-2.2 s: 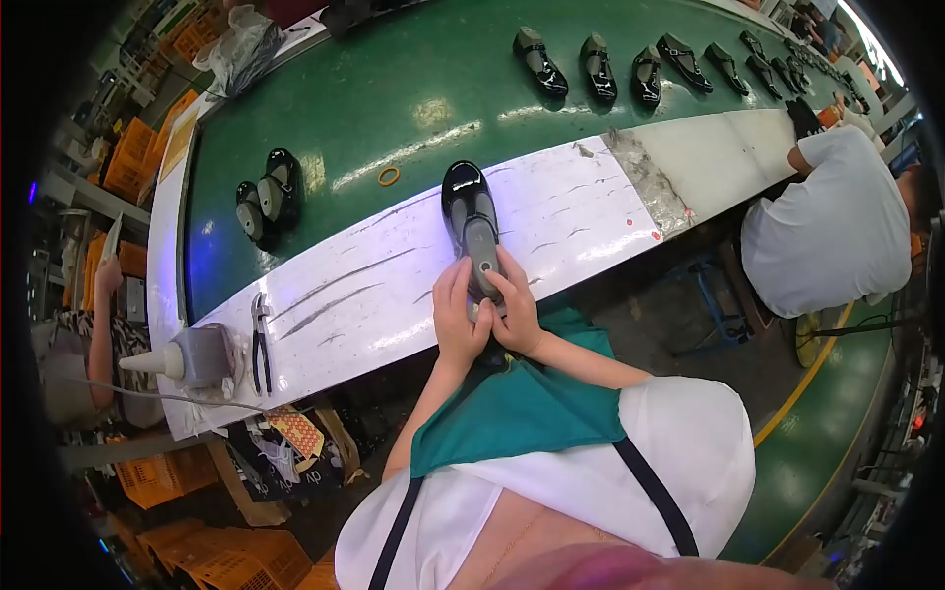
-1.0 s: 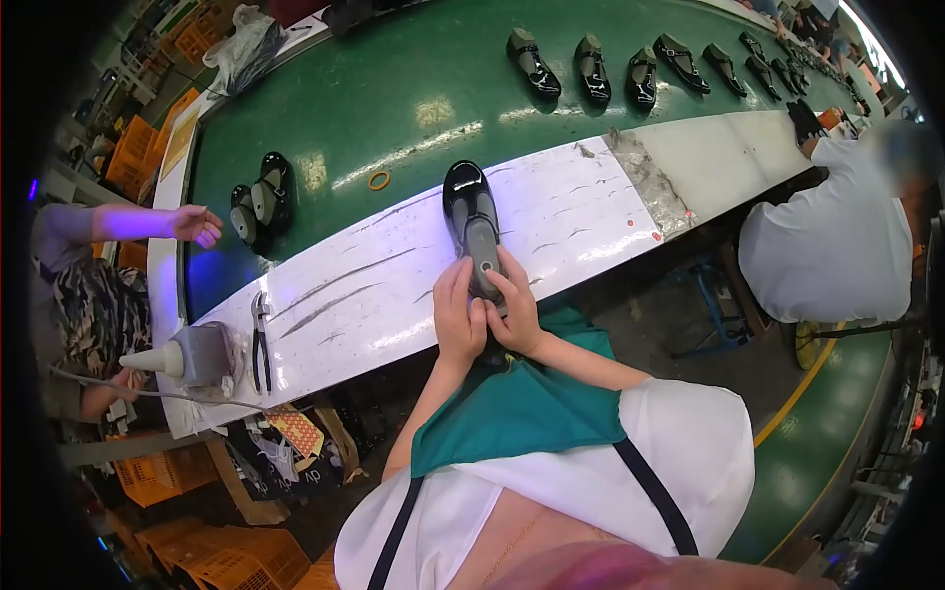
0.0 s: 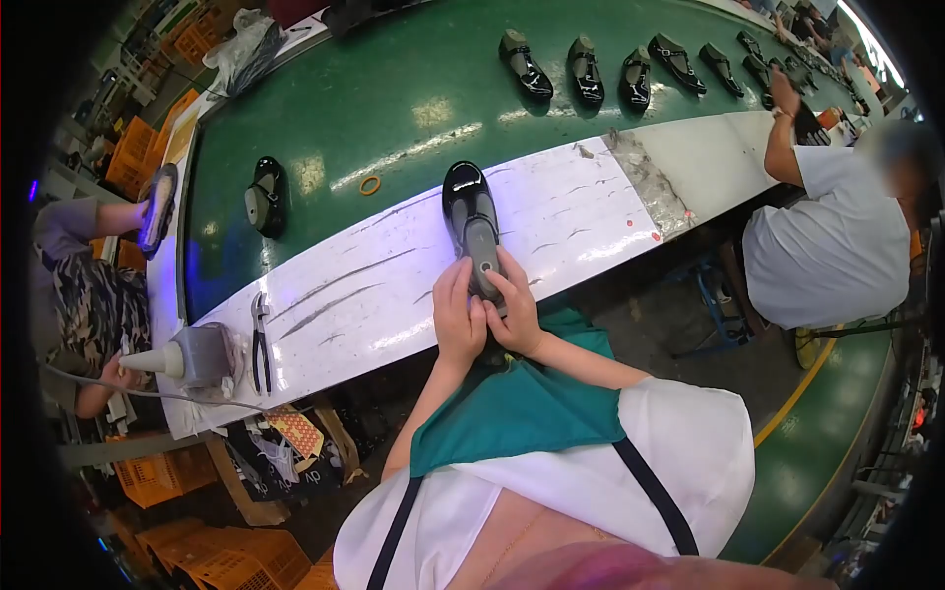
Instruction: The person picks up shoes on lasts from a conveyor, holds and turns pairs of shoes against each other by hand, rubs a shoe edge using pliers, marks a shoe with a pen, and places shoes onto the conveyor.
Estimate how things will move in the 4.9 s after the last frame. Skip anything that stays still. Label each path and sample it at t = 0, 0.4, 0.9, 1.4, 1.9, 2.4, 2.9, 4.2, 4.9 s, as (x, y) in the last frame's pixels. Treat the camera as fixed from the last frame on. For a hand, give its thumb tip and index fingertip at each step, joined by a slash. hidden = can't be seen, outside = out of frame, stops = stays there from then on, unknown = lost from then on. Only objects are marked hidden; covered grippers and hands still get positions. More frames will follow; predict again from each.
black patent shoe on a last: (472, 229) (471, 223) (428, 225) (426, 227) (427, 224) (426, 239) (447, 245) (429, 259) (426, 249)
black patent shoe on a last: (635, 80) (635, 80) (635, 80) (626, 79) (600, 82) (502, 242) (490, 240) stops
left hand: (475, 300)/(468, 264) (476, 297)/(463, 261) (461, 292)/(429, 266) (460, 297)/(436, 272) (466, 289)/(440, 264) (448, 299)/(399, 265) (478, 295)/(434, 246) (401, 296)/(426, 259) (486, 304)/(417, 274)
right hand: (489, 304)/(490, 272) (472, 289)/(496, 226) (481, 167)/(496, 118) (619, 68)/(646, 72) (606, 86)/(604, 77) (528, 203)/(505, 193) (526, 240)/(516, 216) (536, 260)/(510, 230) (490, 304)/(519, 241)

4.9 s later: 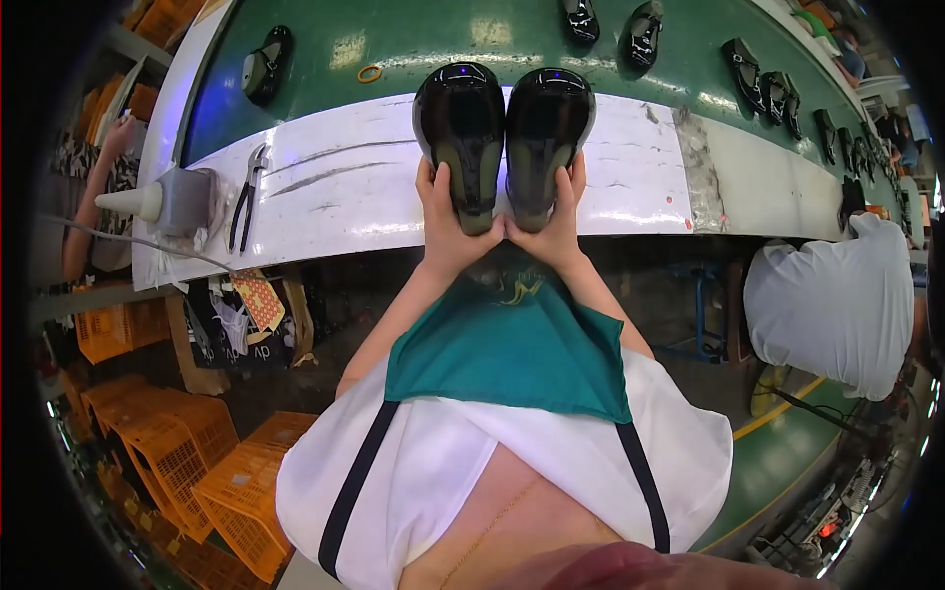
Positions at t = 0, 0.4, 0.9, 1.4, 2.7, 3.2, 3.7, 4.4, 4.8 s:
black patent shoe on a last: (461, 140) (464, 154) (463, 179) (459, 177) hidden (445, 186) (444, 184) (456, 177) (449, 176)
black patent shoe on a last: (543, 143) (550, 158) (538, 182) (534, 176) (513, 177) (521, 176) (516, 175) (546, 184) (546, 179)
left hand: (501, 218)/(443, 162) (500, 225)/(446, 175) (427, 191)/(472, 179) (424, 186)/(473, 173) unknown
right hand: (504, 220)/(564, 166) (508, 225)/(564, 177) (576, 188)/(539, 186) (573, 182)/(533, 178) (565, 184)/(530, 177) (567, 187)/(536, 181) (564, 186)/(533, 182) (579, 214)/(554, 216) (571, 218)/(553, 223)

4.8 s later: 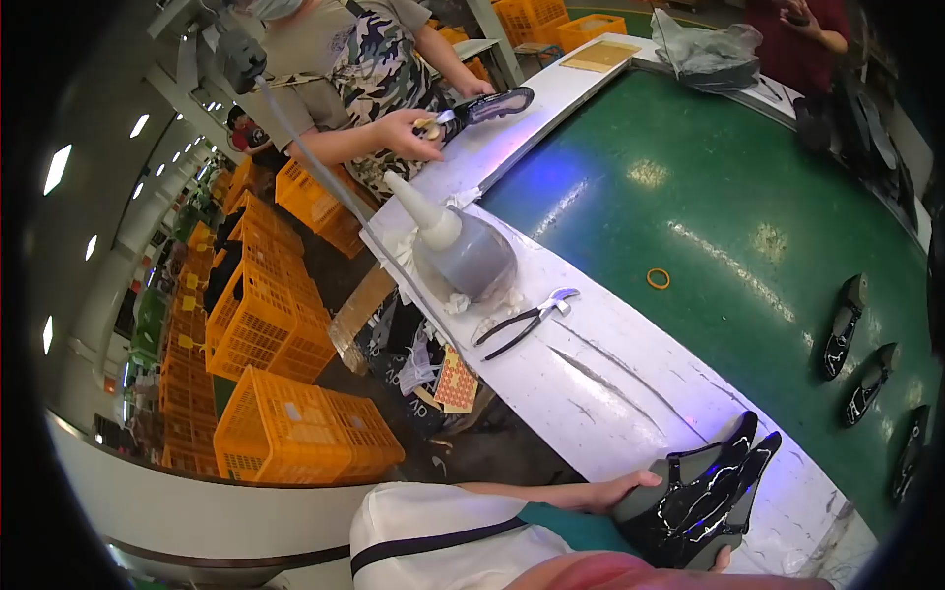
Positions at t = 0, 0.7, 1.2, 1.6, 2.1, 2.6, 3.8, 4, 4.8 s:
black patent shoe on a last: (687, 487) (684, 480) (683, 483) (657, 472) (615, 427) (719, 480) (729, 511) (749, 512) (727, 509)
black patent shoe on a last: (731, 512) (727, 510) (726, 509) (738, 537) (751, 559) (746, 503) (768, 525) (782, 502) (784, 497)
left hand: (660, 479)/(678, 501) (660, 476)/(683, 487) (663, 473)/(688, 480) (612, 443)/(688, 442) (551, 413)/(625, 387) (672, 495)/(715, 462) (702, 451)/(738, 463) (718, 440)/(747, 442) (706, 441)/(738, 427)
right hand: (715, 552)/(703, 536) (732, 544)/(719, 520) (735, 540)/(722, 518) (748, 572)/(746, 521) (758, 586)/(752, 544) (699, 534)/(746, 512) (775, 537)/(767, 506) (790, 521)/(786, 490) (788, 522)/(782, 494)

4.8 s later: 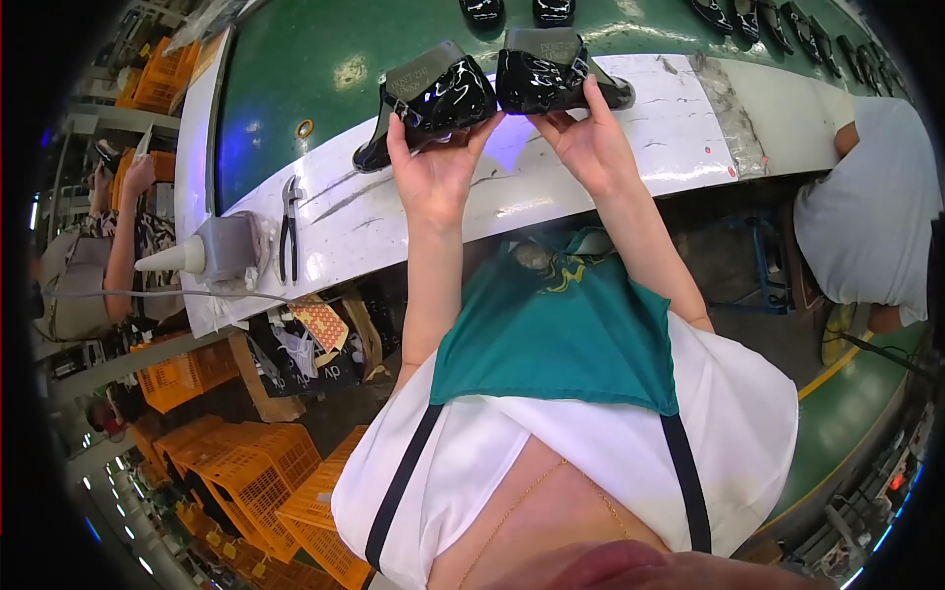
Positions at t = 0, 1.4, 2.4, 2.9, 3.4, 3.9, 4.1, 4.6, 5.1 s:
black patent shoe on a last: (428, 106) (423, 116) (469, 230) (469, 230) (469, 230) (456, 177) (450, 167) (330, 55) (330, 55)
black patent shoe on a last: (558, 74) (571, 86) (558, 101) (539, 78) (534, 85) (534, 127) (506, 129) (375, 23) (370, 29)
black patent shoe on a last: (480, 10) (480, 10) (480, 10) (480, 10) (480, 10) (480, 10) (480, 10) (480, 10) outside
left hand: (393, 116)/(431, 87) (396, 126)/(430, 98) (388, 147)/(392, 132) (552, 153)/(486, 32) (552, 133)/(513, 26) (492, 258)/(434, 182) (473, 231)/(425, 173) (337, 72)/(307, 57) (369, 212)/(346, 191)
right hand: (589, 78)/(559, 78) (598, 89)/(569, 84) (568, 86)/(525, 91) (568, 80)/(522, 77) (558, 82)/(518, 79) (548, 186)/(578, 112) (521, 188)/(533, 111) (373, 30)/outside (405, 16)/outside

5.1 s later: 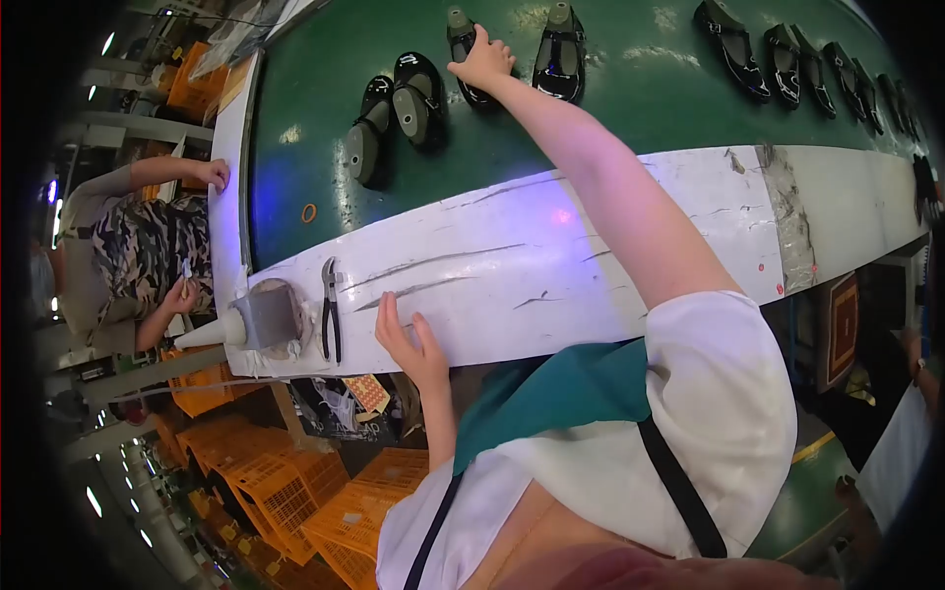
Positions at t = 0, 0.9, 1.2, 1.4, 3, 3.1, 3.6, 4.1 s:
black patent shoe on a last: (470, 59) (488, 223) (489, 218) (486, 216) (486, 233) stops
black patent shoe on a last: (560, 53) (547, 59) (578, 87) (576, 206) (562, 224) (561, 228) (561, 248) (568, 244)
black patent shoe on a last: (732, 50) (732, 50) (732, 50) (732, 50) (709, 65) (694, 85) (642, 261) (637, 244)
left hand: (418, 321)/(393, 299) (475, 284)/(442, 252) (475, 274)/(444, 241) (480, 274)/(454, 240) (565, 281)/(557, 235) (565, 283)/(545, 231) (581, 313)/(551, 261) (604, 312)/(542, 245)
right hand: (451, 71)/(483, 29) (528, 52)/(574, 24) (572, 76)/(558, 57) (606, 215)/(558, 179) (710, 47)/(703, 24) (704, 78)/(692, 54) (655, 257)/(645, 218) (615, 292)/(654, 217)

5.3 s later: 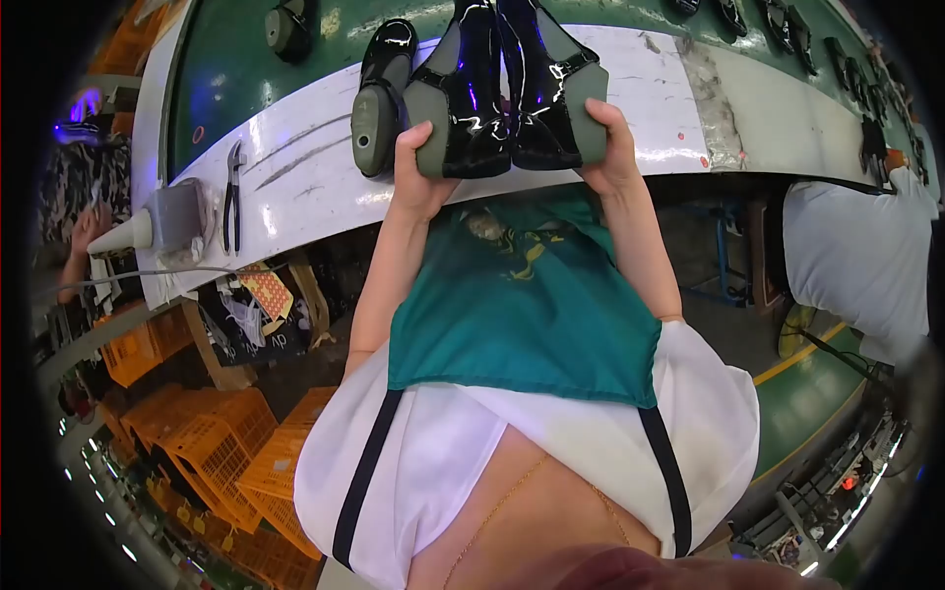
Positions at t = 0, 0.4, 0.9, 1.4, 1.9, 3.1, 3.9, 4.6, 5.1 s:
black patent shoe on a last: (462, 91) (460, 94) (459, 99) (454, 101) (449, 76) (457, 67) (472, 92) (474, 74) (483, 52)
black patent shoe on a last: (554, 84) (547, 88) (558, 91) (549, 93) (551, 68) (578, 57) (580, 85) (570, 77) (563, 60)
left hand: (423, 125)/(461, 97) (422, 122)/(463, 101) (419, 131)/(453, 102) (413, 130)/(451, 99) (454, 142)/(430, 88) (480, 147)/(467, 88) (455, 132)/(438, 88) (433, 72)/(491, 55) (445, 48)/(490, 37)
right hand: (587, 100)/(550, 93) (587, 95)/(542, 87) (605, 105)/(545, 81) (593, 101)/(546, 88) (562, 126)/(569, 67) (569, 134)/(585, 69) (603, 116)/(611, 75) (603, 81)/(555, 64) (589, 57)/(550, 40)

